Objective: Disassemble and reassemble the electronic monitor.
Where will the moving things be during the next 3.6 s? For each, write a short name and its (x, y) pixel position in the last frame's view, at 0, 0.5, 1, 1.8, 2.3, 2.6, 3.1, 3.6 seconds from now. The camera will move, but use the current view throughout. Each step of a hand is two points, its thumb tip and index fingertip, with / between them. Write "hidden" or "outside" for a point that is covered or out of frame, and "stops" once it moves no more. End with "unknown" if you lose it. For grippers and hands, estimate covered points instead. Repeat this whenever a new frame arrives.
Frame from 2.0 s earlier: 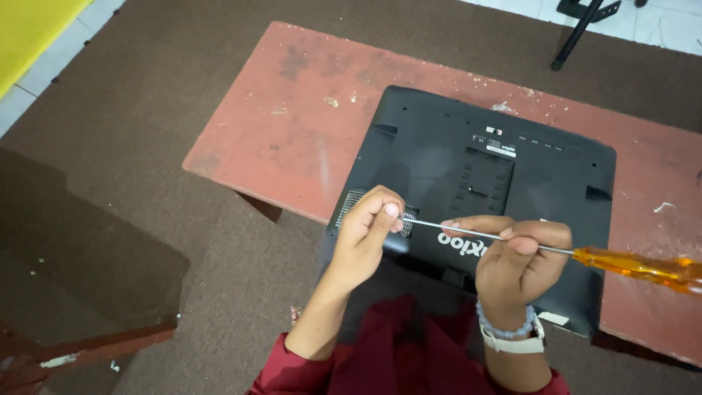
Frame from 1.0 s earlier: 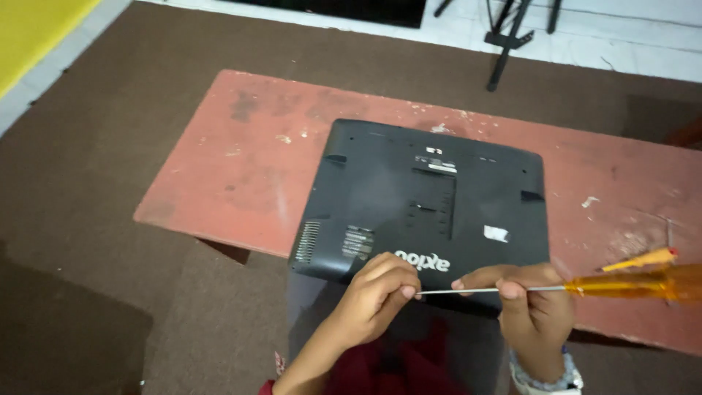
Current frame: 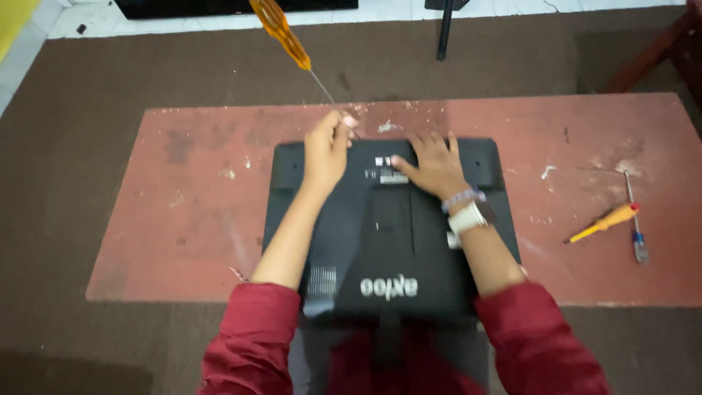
black Axioo monitor: (388, 225) (385, 255) stops
long screwdriver with translucent orange handle: (308, 68) (301, 118) (331, 124) (350, 127) (342, 127) (340, 125) (349, 125) (350, 125)
left hand: (349, 124)/(356, 131) (335, 156)/(334, 168) (343, 167)/(338, 179) (343, 160)/(343, 159) (347, 158)/(345, 155) stops
right hand: (391, 162)/(409, 141) (397, 203)/(413, 177) (394, 204)/(412, 179) (334, 142)/(342, 143) (332, 139)/(338, 138) (333, 136)/(337, 132) (336, 135)/(344, 133) (334, 133)/(343, 130)

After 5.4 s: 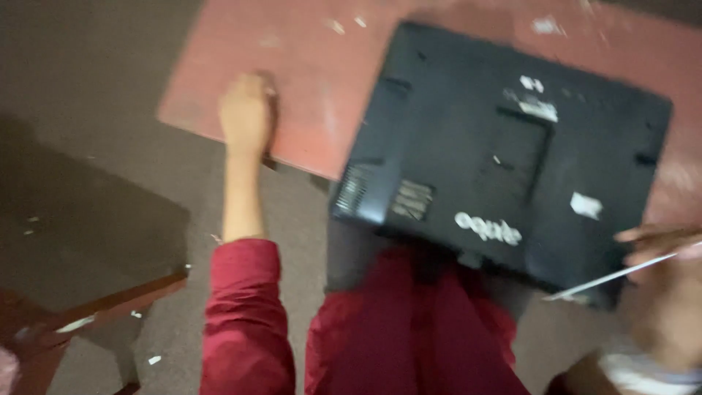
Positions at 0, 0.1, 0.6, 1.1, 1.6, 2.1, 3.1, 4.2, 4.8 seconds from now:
black Axioo monitor: (507, 162) (507, 162) (523, 153) (539, 158) stops
long screwdriver with translucent orange handle: hidden (654, 306) (690, 284) outside outside outside (637, 271) (603, 271) (587, 274)
left hand: (266, 94)/(264, 89) (274, 114)/(280, 111) (405, 174)/(404, 168) (554, 313)/(546, 324) (558, 318)/(551, 320) (554, 313)/(547, 317) (548, 259)/(554, 258) (555, 267)/(557, 259) (552, 270)/(549, 262)

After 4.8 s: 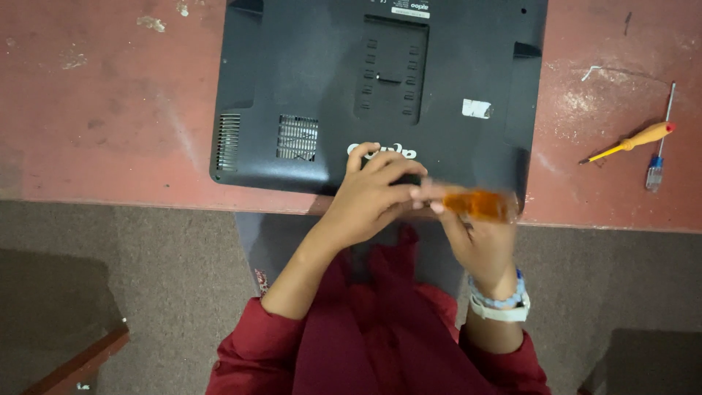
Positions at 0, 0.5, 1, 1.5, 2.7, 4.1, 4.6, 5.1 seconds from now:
black Axioo monitor: (381, 88) (381, 88) (381, 88) (381, 88) (381, 88) (381, 88) (414, 122) (337, 153)
long screwdriver with translucent orange handle: (444, 200) (447, 206) (545, 208) (613, 162) (596, 175) (612, 176) stops
left hand: (424, 204)/(422, 196) (424, 203)/(423, 197) (430, 211)/(437, 184) (328, 191)/(294, 148) (285, 187)/(256, 154) (283, 170)/(266, 139) (284, 174)/(266, 144) (326, 268)/(318, 262)
right hand: (418, 200)/(429, 191) (421, 207)/(425, 203) (522, 193)/(517, 207) (607, 160)/(620, 169) (564, 187)/(583, 181) (485, 230)/(542, 171) (489, 226)/(549, 170) (499, 111)/(540, 74)

